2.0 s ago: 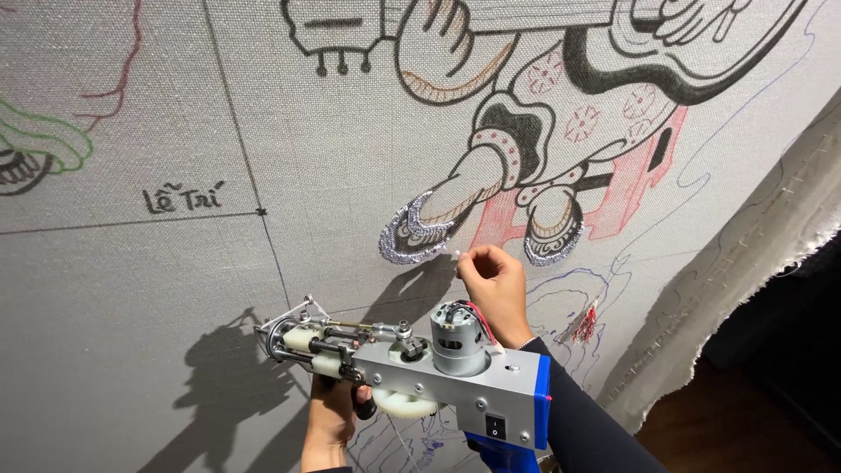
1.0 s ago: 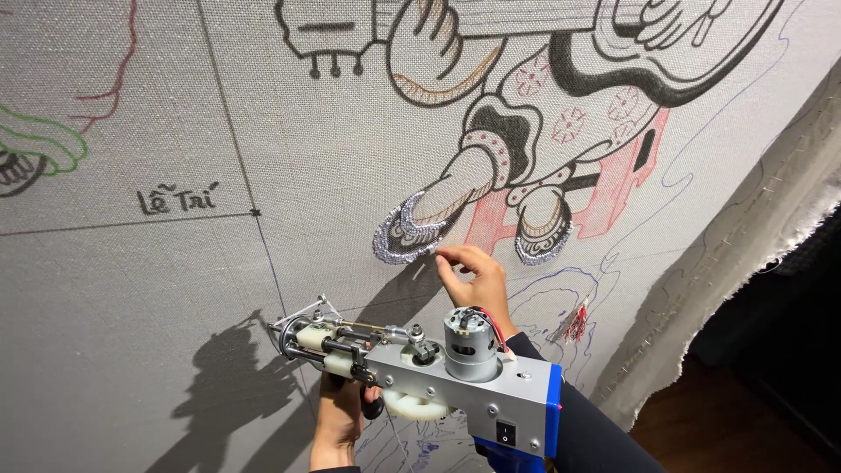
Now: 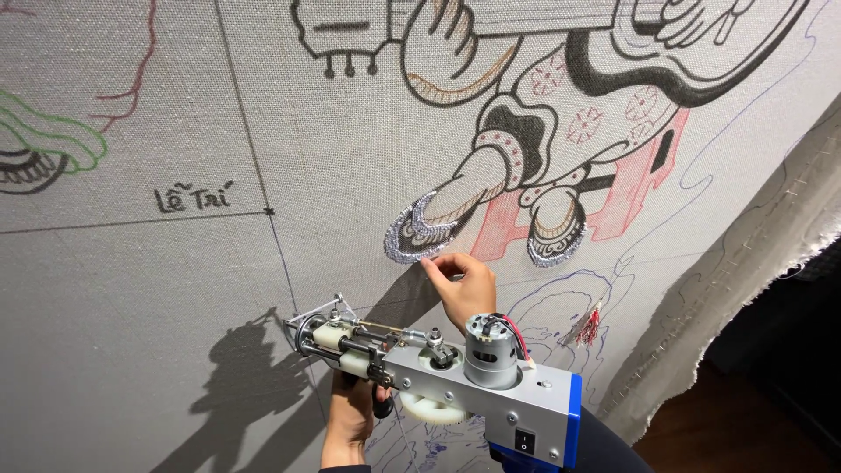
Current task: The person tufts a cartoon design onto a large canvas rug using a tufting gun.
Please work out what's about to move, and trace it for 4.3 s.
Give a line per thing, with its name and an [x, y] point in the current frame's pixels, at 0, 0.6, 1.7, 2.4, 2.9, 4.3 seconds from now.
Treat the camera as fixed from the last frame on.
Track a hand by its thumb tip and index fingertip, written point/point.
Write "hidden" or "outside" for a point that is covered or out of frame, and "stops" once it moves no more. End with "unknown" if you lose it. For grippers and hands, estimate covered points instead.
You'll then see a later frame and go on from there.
silver and blue tufting gun: [449, 381] [464, 370] [475, 343] [456, 342] [446, 351] [554, 344]
left hand: [378, 362]/[382, 352] [381, 353]/[384, 352] [395, 359]/[397, 364] [389, 350]/[389, 355] [381, 357]/[381, 348] [461, 343]/[465, 350]
right hand: [426, 263]/[432, 267] [474, 297]/[472, 306] [555, 374]/[530, 388] [544, 282]/[544, 262] [539, 261]/[543, 250] [683, 404]/[597, 381]

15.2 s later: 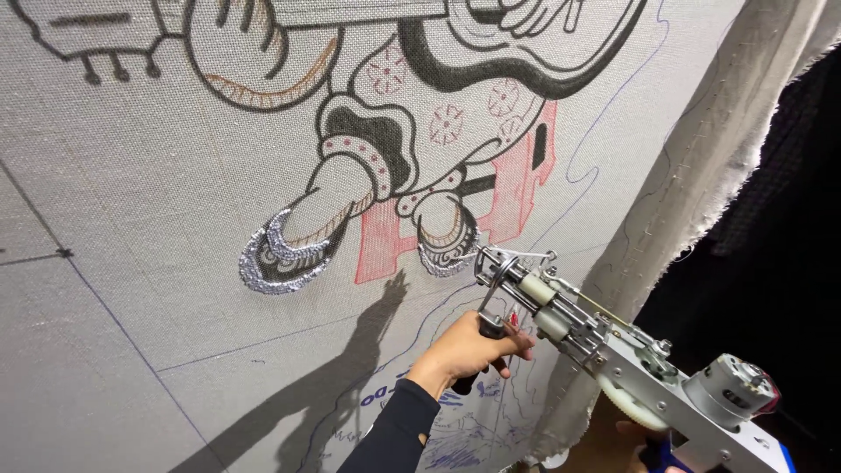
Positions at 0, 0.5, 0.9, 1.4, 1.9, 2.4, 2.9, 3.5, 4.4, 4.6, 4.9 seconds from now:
silver and blue tufting gun: [633, 374] [513, 372] [430, 368] [417, 387] [445, 433] outside outside outside outside outside outside
left hand: [525, 341]/[528, 347] [422, 375]/[428, 370] [349, 401]/[352, 401] [349, 426]/[349, 426] [375, 472]/[377, 470] outside outside outside outside outside outside

